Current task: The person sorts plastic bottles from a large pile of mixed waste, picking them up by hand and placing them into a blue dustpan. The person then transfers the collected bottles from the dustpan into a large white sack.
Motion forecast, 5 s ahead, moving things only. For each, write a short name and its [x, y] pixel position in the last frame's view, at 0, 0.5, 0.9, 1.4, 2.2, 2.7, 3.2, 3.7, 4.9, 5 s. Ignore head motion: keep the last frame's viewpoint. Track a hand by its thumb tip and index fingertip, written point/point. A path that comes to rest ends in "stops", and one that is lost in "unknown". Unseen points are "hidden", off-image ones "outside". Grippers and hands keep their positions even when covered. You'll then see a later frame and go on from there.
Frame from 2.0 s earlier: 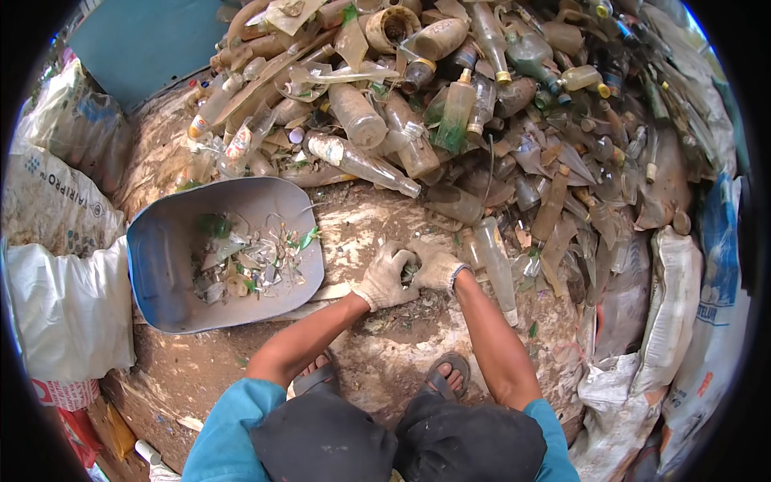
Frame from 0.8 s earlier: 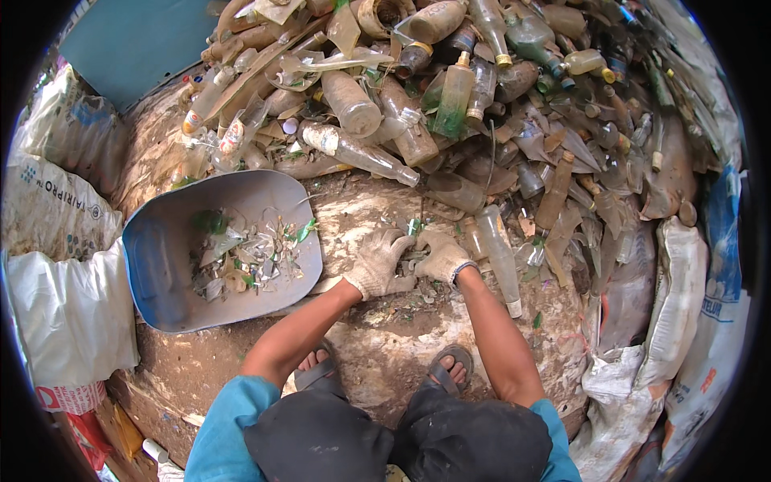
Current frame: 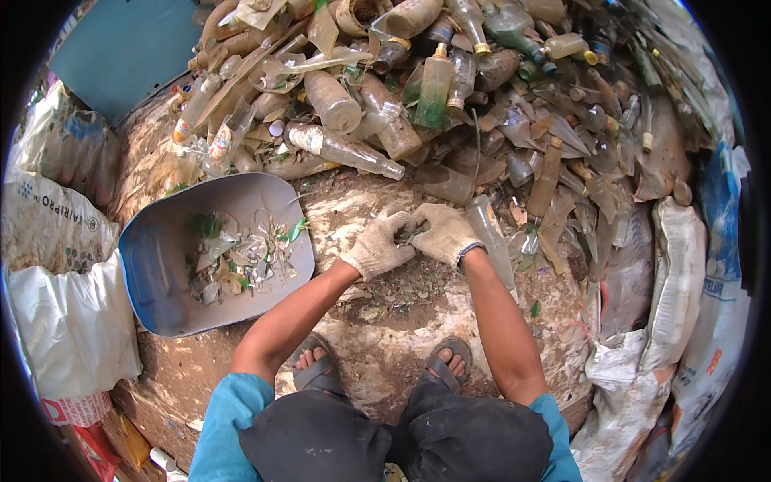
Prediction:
left hand: [410, 249]/[412, 223] [372, 272]/[370, 211] [398, 280]/[372, 213] [410, 264]/[402, 232] [271, 255]/[245, 225] [417, 274]/[414, 253] [409, 212]/[396, 198] [383, 231]/[372, 231] [354, 269]/[355, 260] [346, 262]/[347, 254]
right hand: [419, 236]/[417, 224] [424, 270]/[425, 238] [419, 260]/[428, 213] [410, 253]/[402, 237] [369, 207]/[372, 194] [425, 264]/[429, 239] [415, 273]/[414, 265] [436, 233]/[442, 204] [372, 242]/[372, 215] [372, 250]/[374, 219]

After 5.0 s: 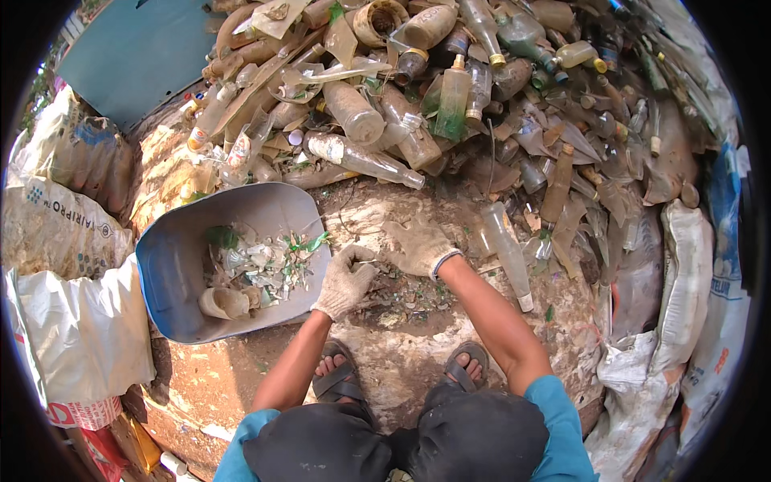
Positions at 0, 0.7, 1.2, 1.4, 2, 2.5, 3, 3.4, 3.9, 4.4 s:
green glass shard: [549, 312] [549, 312] [549, 312] [549, 312] [549, 312] [549, 312] [549, 312] [549, 312] [549, 312] [537, 346]
left hand: [365, 267]/[366, 258] [410, 300]/[389, 247] [442, 305]/[441, 276] [474, 320]/[481, 299] [471, 347]/[486, 308] [466, 330]/[464, 286] [453, 251]/[432, 208] [505, 346]/[507, 317] [408, 325]/[420, 276] [480, 330]/[472, 287]
right hand: [390, 255]/[392, 224] [431, 288]/[444, 264] [480, 286]/[471, 281] [580, 371]/[572, 362] outside [540, 388]/[542, 385] [533, 368]/[544, 364] [504, 344]/[513, 336] [542, 336]/[555, 309] [526, 347]/[529, 340]

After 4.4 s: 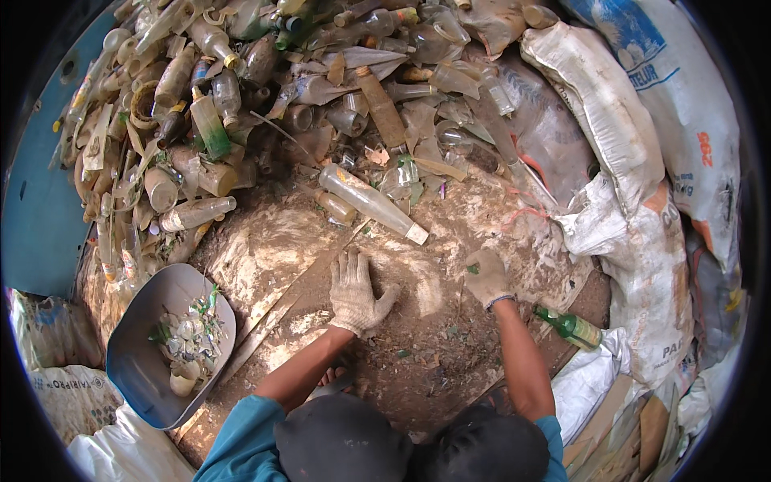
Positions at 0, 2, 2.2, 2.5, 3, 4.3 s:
blue dustpan: [171, 346] [171, 346] [171, 346] [172, 345] [235, 312] [284, 290]
long clear bottle with white cap: [371, 202] [371, 202] [371, 202] [371, 202] [371, 202] [401, 196]
green glass shard: [473, 268] [405, 255] [178, 324] hidden hidden hidden
left hand: [396, 289]/[362, 255] [401, 348]/[407, 319] [356, 335]/[353, 308] [259, 341]/[239, 325] [334, 330]/[327, 324] [398, 179]/[361, 186]
right hand: [469, 274]/[468, 266] [452, 264]/[450, 256] [242, 338]/[223, 303] [374, 225]/[383, 192] [415, 220]/[426, 200] [423, 167]/[440, 164]

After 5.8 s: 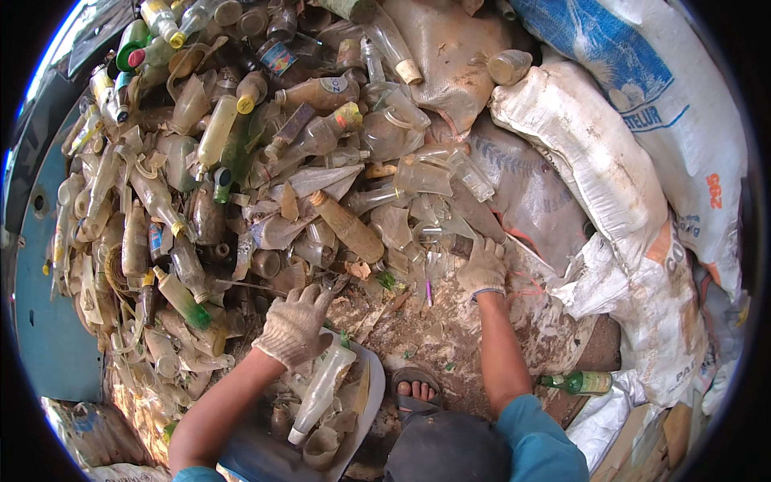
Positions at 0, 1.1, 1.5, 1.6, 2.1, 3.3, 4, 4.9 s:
long mud-brown bottle: [347, 227] [365, 272] [358, 267] [362, 265] [322, 303] hidden [279, 396] [279, 396]
small dark bottle with white cap: hidden [402, 227] [400, 235] [403, 235] [372, 292] hidden [357, 416] [357, 416]
left hand: [327, 336]/[324, 299] [372, 261]/[373, 276] [364, 257]/[365, 266] [365, 255]/[368, 261] [319, 307]/[334, 297] [365, 165]/[359, 144] [353, 191]/[352, 168] [319, 320]/[282, 289]
right hand: [460, 266]/[475, 243] [388, 239]/[402, 248] [387, 220]/[400, 231] [387, 222]/[395, 234] [367, 297]/[359, 298] [464, 195]/[479, 161] [418, 208]/[417, 179] [339, 263]/[321, 237]

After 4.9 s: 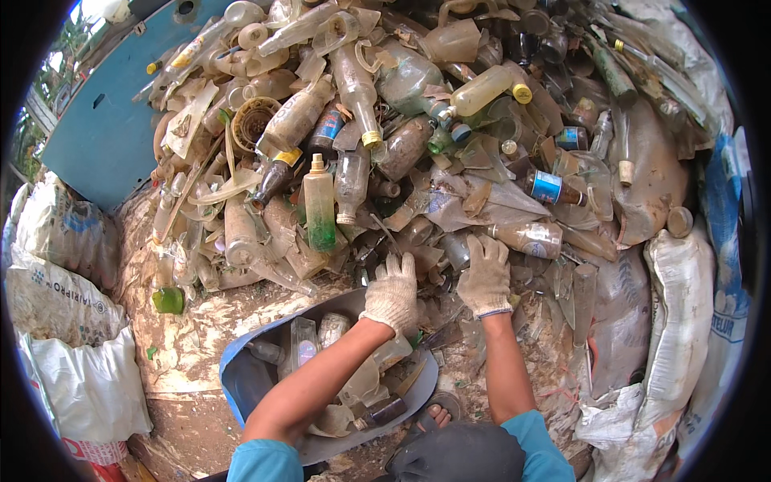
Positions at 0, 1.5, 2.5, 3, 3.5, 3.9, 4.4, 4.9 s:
clear glass mug: [457, 251] [421, 342] [339, 418] stops
dirty bottle with white label: [528, 237] [528, 237] [528, 237] [528, 237] [528, 237] [447, 312] [338, 340] [336, 346]
broken clear bottle top: hidden [506, 317] [506, 317] [500, 315] [505, 317] [475, 355] [365, 385] [374, 391]
left hand: [415, 308]/[405, 259] [265, 355]/[285, 339] [439, 270]/[446, 248] [415, 300]/[446, 262] [444, 307]/[458, 290] [347, 371]/[361, 325] [285, 390]/[288, 353] [238, 367]/[220, 326]
right hand: [467, 272]/[470, 241] [432, 341]/[435, 319] [500, 344]/[526, 304] [495, 344]/[514, 310] [495, 344]/[513, 315] [459, 384]/[464, 346] [392, 400]/[373, 364] [403, 404]/[392, 374]

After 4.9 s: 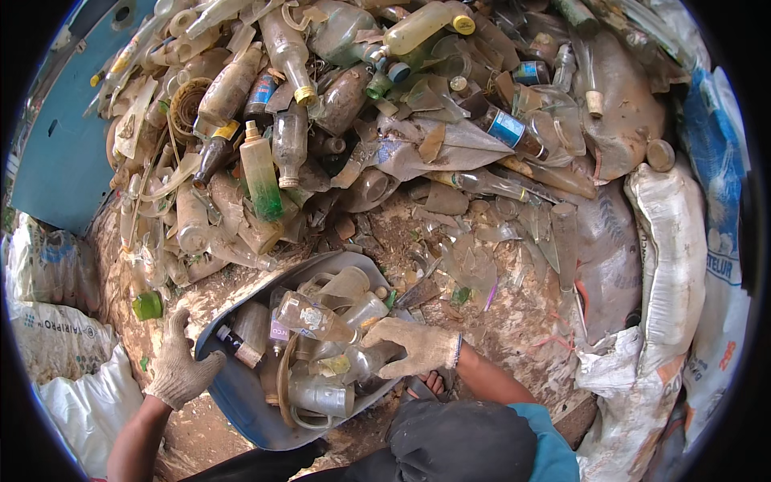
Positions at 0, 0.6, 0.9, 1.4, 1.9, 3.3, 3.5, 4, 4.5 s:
blue dustpan: [301, 349] [314, 351] [316, 351] [319, 345] [330, 348] [269, 349] stops
spray bottle with green bottom: [260, 172] [260, 172] [260, 172] [260, 172] [207, 277] [169, 345] stops
broken dusty glass tumbler: [446, 199] [435, 205] [388, 230] [246, 398] stops
dusty bottle and yellow-labelled brown bottle: [225, 106] [225, 106] [225, 106] [225, 106] [225, 106] [229, 89] [195, 101] [186, 329] [227, 398]
dark bottle with blue and red label: [261, 93] [261, 93] [261, 93] [261, 93] [261, 93] [261, 93] [261, 93] [264, 103] [250, 177]
left hand: [215, 358]/[191, 320] [220, 374]/[217, 360] [221, 375]/[217, 353] [219, 375]/[219, 357] [232, 388]/[229, 368] [257, 135]/[258, 96] [236, 165]/[234, 99] [219, 388]/[195, 335] [247, 437]/[236, 410]
right hand: [386, 372]/[370, 342] [431, 221]/[456, 195] [401, 253]/[409, 231] [272, 234]/[299, 207] [266, 305]/[277, 266] [283, 263]/[272, 233] [285, 115]/[275, 99] [271, 97]/[264, 85] [255, 204]/[258, 167]

